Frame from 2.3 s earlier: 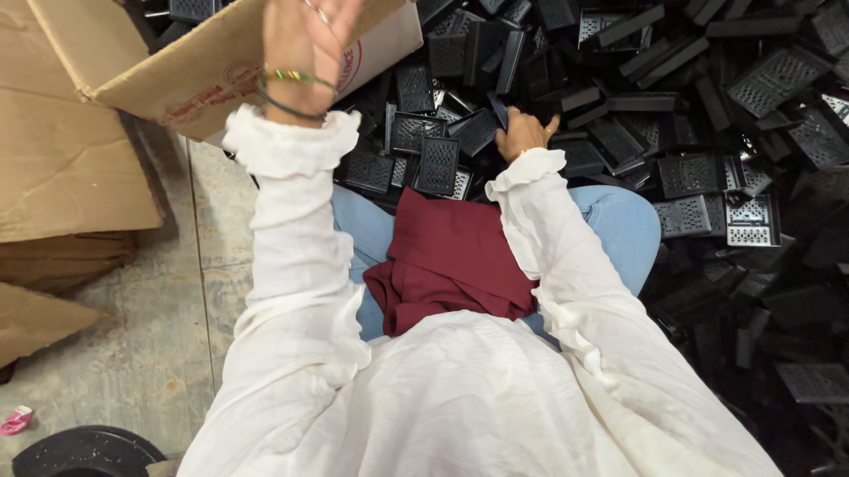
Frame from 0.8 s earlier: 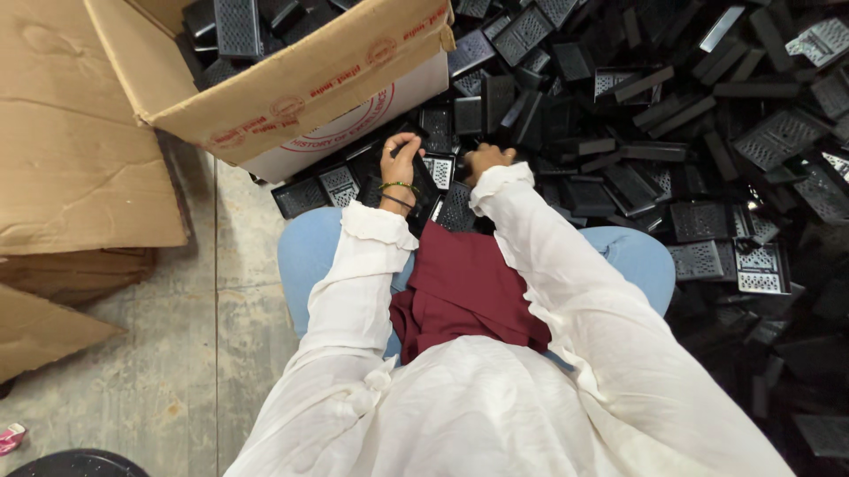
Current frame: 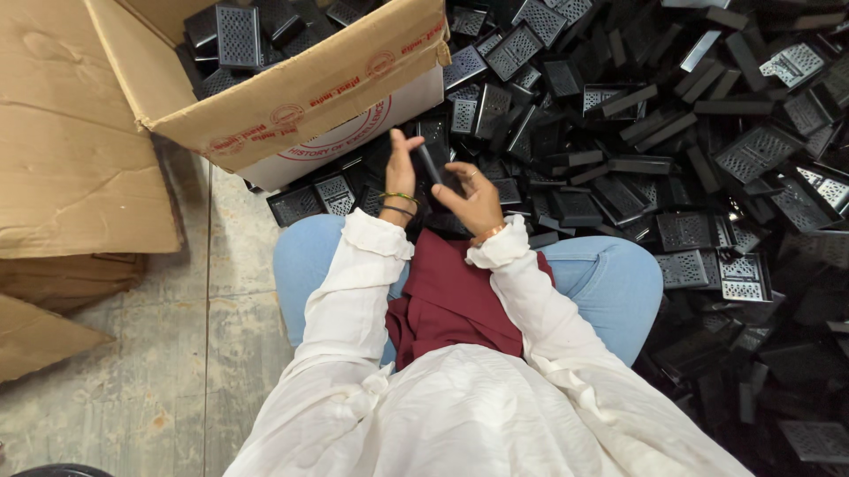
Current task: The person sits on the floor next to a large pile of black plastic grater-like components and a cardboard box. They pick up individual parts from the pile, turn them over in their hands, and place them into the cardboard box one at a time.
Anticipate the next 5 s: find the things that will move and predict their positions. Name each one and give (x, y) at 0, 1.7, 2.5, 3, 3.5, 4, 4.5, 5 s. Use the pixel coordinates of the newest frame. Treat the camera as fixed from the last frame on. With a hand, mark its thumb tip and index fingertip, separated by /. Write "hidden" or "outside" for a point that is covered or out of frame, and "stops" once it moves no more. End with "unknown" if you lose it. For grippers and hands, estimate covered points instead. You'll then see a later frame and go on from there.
black plastic tray: hidden hidden (421, 181) (418, 195) (428, 201) (432, 203) (409, 181) (410, 191)
black plastic grater case: hidden hidden hidden (526, 127) (461, 178) (455, 170) (392, 92) hidden
left hand: (399, 127)/(427, 137) (353, 127)/(375, 129) (415, 144)/(414, 135) (417, 149)/(413, 151) (454, 169)/(455, 163) (446, 163)/(446, 156) (395, 138)/(405, 125) (392, 138)/(411, 148)

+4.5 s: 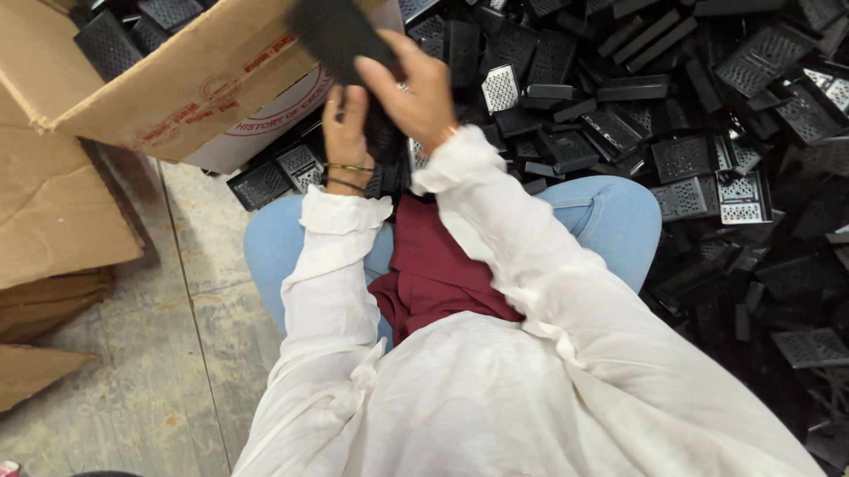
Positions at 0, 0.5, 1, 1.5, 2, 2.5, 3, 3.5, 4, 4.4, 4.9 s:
black plastic tray: (381, 139) (384, 148) (389, 165) (388, 174) (387, 177) (392, 168) (415, 164) (403, 136) (415, 137) stops
black plastic grater: hidden hidden hidden hidden (542, 59) (517, 55) (432, 126) (394, 139) (406, 141) stops
left hand: (356, 91)/(366, 74) (354, 90)/(378, 99) (369, 110)/(385, 124) (372, 124)/(387, 137) (374, 124)/(387, 138) (381, 117)/(394, 127) (419, 125)/(426, 123) (338, 96)/(395, 87) (355, 97)/(409, 91) (372, 100)/(412, 93) (368, 101)/(406, 92)

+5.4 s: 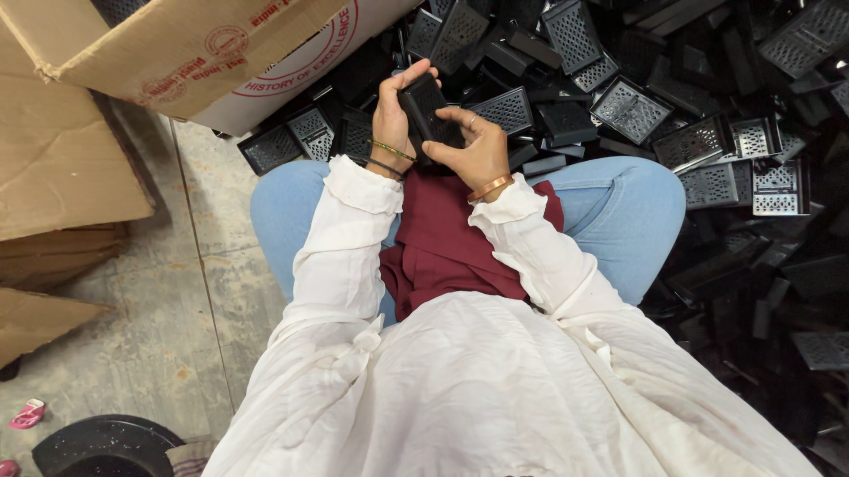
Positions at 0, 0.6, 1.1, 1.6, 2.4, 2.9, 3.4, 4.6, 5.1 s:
black plastic grater: (421, 115) (420, 117) (429, 91) hidden hidden hidden hidden hidden hidden
black plastic tray: hidden hidden hidden (496, 52) (408, 102) (430, 132) (427, 111) hidden hidden
black plastic grater: hidden hidden hidden hidden (505, 65) (435, 92) (419, 115) hidden hidden
left hand: (393, 74)/(426, 61) (415, 79)/(420, 66) (432, 99)/(431, 80) outside (401, 77)/(395, 61) (432, 85)/(438, 81) (371, 61)/(427, 60) unknown
right hand: (429, 147)/(437, 112) (421, 147)/(429, 113) (462, 118)/(453, 106) (503, 62)/(508, 34) (494, 73)/(501, 66) (437, 122)/(458, 82) (424, 142)/(436, 103) (501, 77)/(511, 58) (501, 83)/(505, 77)

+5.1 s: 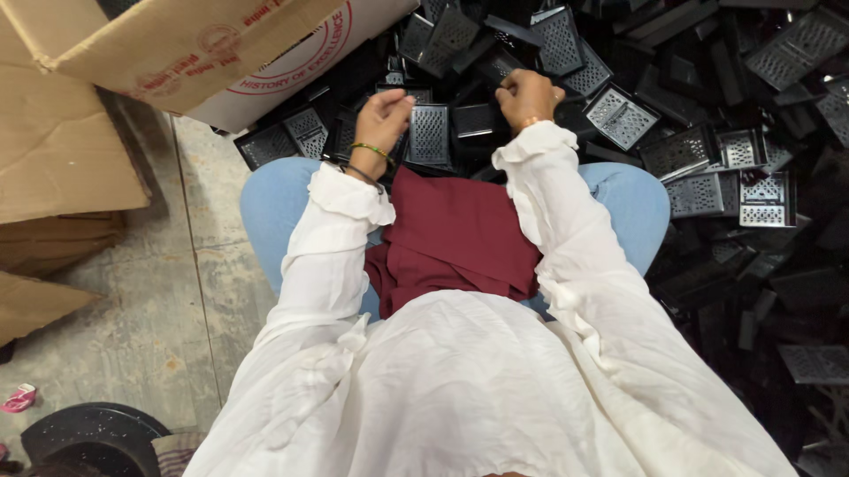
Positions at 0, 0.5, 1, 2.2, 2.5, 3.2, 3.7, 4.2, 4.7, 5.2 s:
black plastic tray: (501, 73) (354, 92) (395, 124) (421, 110) (417, 114) hidden hidden hidden hidden hidden
black grater with metal plate: (427, 135) (423, 126) (439, 131) (412, 112) (407, 111) hidden hidden hidden hidden hidden
black plastic tray: hidden hidden hidden hidden hidden (488, 85) (403, 116) (417, 128) (429, 144) (412, 115)
black grater with shiny edge: (513, 32) (513, 32) (513, 32) (513, 32) (513, 32) (513, 32) (513, 32) (502, 69) (445, 100) (422, 103)
left hand: (409, 98)/(403, 92) (349, 63)/(323, 47) (404, 69)/(405, 70) (374, 72)/(419, 65) (403, 80)/(406, 55) outside (379, 73)/(378, 54) (414, 87)/(416, 83) (410, 73)/(454, 109) (363, 73)/(416, 65)
right hand: (497, 90)/(501, 84) (409, 124)/(435, 99) (438, 130)/(445, 130) (408, 132)/(425, 98) (426, 120)/(428, 92) (496, 100)/(492, 74) (466, 115)/(466, 94) (515, 93)/(509, 68) (475, 111)/(475, 95) (424, 134)/(440, 95)

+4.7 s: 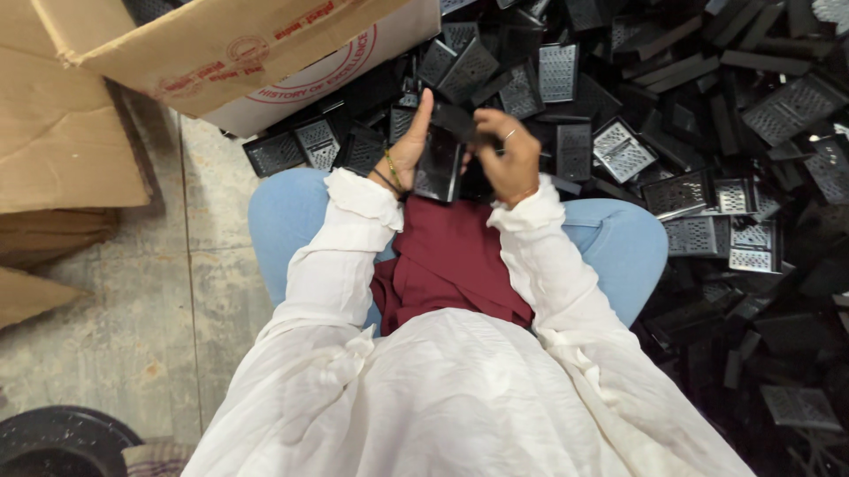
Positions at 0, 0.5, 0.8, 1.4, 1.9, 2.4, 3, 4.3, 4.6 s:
black plastic tray: (438, 164) (422, 134) (433, 133) (426, 141) hidden hidden hidden hidden hidden
black grater with shiny edge: (462, 126) (438, 127) (427, 136) (422, 138) (452, 105) hidden hidden hidden hidden
black plastic tray: hidden hidden hidden hidden hidden (477, 121) (435, 166) (432, 161) (430, 161)
black plastic grater: hidden hidden hidden hidden hidden hidden (490, 101) (480, 147) (444, 129)
left hand: (425, 95)/(464, 133) (378, 90)/(429, 87) (380, 87)/(434, 85) (421, 101)/(431, 85) (455, 139)/(449, 121) unknown
right hand: (484, 137)/(486, 122) (433, 155)/(451, 118) (426, 163)/(442, 126) (431, 155)/(440, 122) (479, 128)/(473, 115) (493, 119)/(484, 100) (489, 123)/(489, 112) (493, 134)/(494, 118) (437, 149)/(466, 116)

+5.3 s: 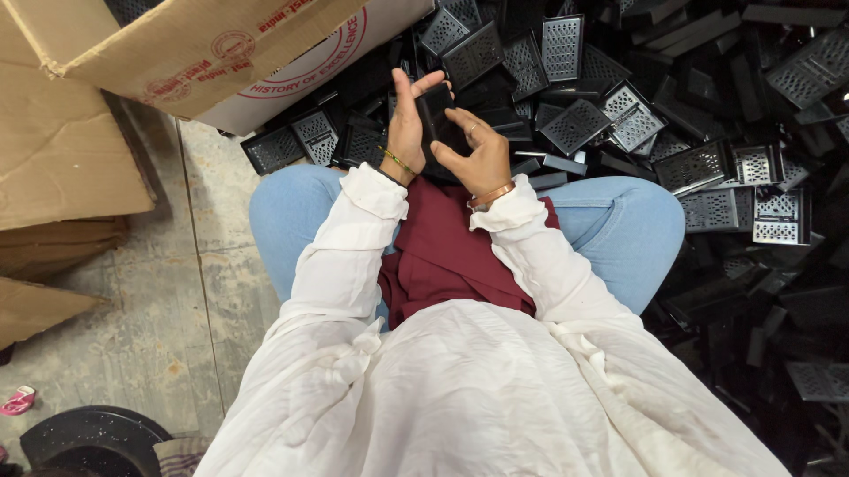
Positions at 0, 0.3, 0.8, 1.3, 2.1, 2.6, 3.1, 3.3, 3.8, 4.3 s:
black plastic grater: (431, 122) (427, 112) (438, 89) hidden hidden hidden hidden hidden hidden hidden
black plastic tray: hidden hidden hidden (477, 90) (393, 104) (425, 135) (426, 123) (427, 120) (435, 122) (427, 119)
black plastic grater: (439, 158) (439, 158) (439, 158) (439, 158) (437, 148) (446, 116) (418, 125) (419, 123) (428, 124) (421, 121)
left hand: (405, 80)/(442, 76) (439, 93)/(437, 70) (443, 105)/(441, 97) outside (370, 75)/(362, 47) (435, 93)/(437, 102) (370, 70)/(422, 72) (385, 76)/(429, 77) (387, 74)/(419, 65) (383, 74)/(429, 69)
right hand: (436, 145)/(450, 110) (438, 143)/(449, 104) (470, 117)/(467, 107) (483, 94)/(479, 69) (442, 177)/(444, 157) (450, 114)/(467, 92) (421, 142)/(432, 110) (420, 142)/(434, 110) (423, 147)/(452, 104) (425, 144)/(436, 108)

